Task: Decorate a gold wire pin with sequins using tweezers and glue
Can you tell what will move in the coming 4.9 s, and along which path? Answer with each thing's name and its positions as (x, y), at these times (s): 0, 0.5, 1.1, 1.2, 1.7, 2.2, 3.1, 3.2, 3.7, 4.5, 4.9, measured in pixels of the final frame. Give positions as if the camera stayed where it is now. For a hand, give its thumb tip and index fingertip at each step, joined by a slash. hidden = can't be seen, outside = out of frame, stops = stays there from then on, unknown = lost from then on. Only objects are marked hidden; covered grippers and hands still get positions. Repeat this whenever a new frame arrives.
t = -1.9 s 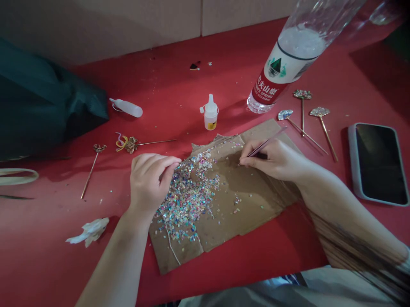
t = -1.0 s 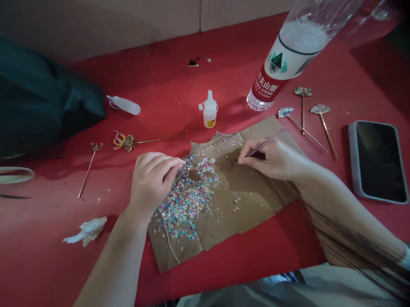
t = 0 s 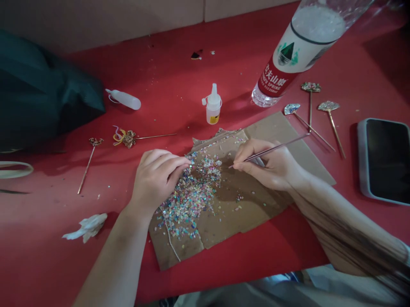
metal tweezers: (269, 150) (266, 154) (266, 154) (266, 153) (257, 149) (255, 147) (267, 146) (266, 149) stops
right hand: (236, 164)/(239, 167) (233, 168)/(236, 170) (234, 169)/(236, 171) (233, 168)/(237, 170) (232, 160)/(235, 162) (230, 159)/(234, 163) (233, 160)/(237, 163) (231, 163)/(235, 166) stops

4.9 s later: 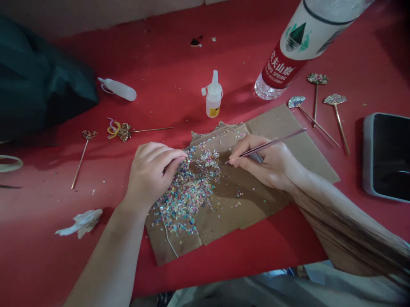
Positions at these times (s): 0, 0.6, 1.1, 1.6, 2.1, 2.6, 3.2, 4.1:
metal tweezers: (266, 146) (263, 148) (257, 152) (262, 135) (241, 153) (221, 171) hidden hidden
gold wire pin with sequined head: (189, 153) (188, 154) (187, 156) (186, 157) (180, 164) (96, 165) hidden hidden
left hand: (183, 159)/(185, 157) (184, 159)/(185, 157) (184, 160)/(185, 157) (183, 161)/(184, 158) (166, 163)/(170, 157) (124, 173)/(138, 158) (130, 199)/(151, 180) (136, 216)/(158, 194)
right hand: (230, 161)/(233, 162) (227, 162)/(232, 164) (225, 163)/(228, 165) (239, 138)/(240, 137) (235, 157)/(222, 152) (218, 164)/(201, 160) (139, 225)/(172, 220) (170, 214)/(195, 209)

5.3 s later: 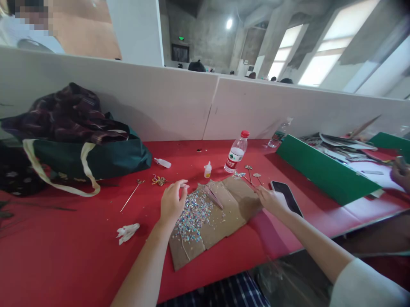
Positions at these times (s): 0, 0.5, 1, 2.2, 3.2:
gold wire pin with sequined head: (247, 181) (249, 175) (246, 173) (251, 177) (251, 177)
left hand: (186, 187)/(187, 182) (185, 187)/(187, 182) (184, 187)/(186, 182) (165, 217)/(170, 207) (139, 231)/(127, 218)
right hand: (257, 191)/(256, 192) (258, 187)/(261, 184) (253, 184)/(256, 179) (263, 204)/(254, 209) (264, 197)/(260, 195)

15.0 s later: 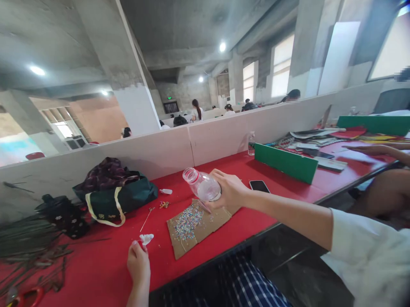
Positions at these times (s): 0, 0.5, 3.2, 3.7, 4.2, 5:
clear water bottle with red and white label: (205, 187) (210, 186) hidden hidden hidden (235, 221)

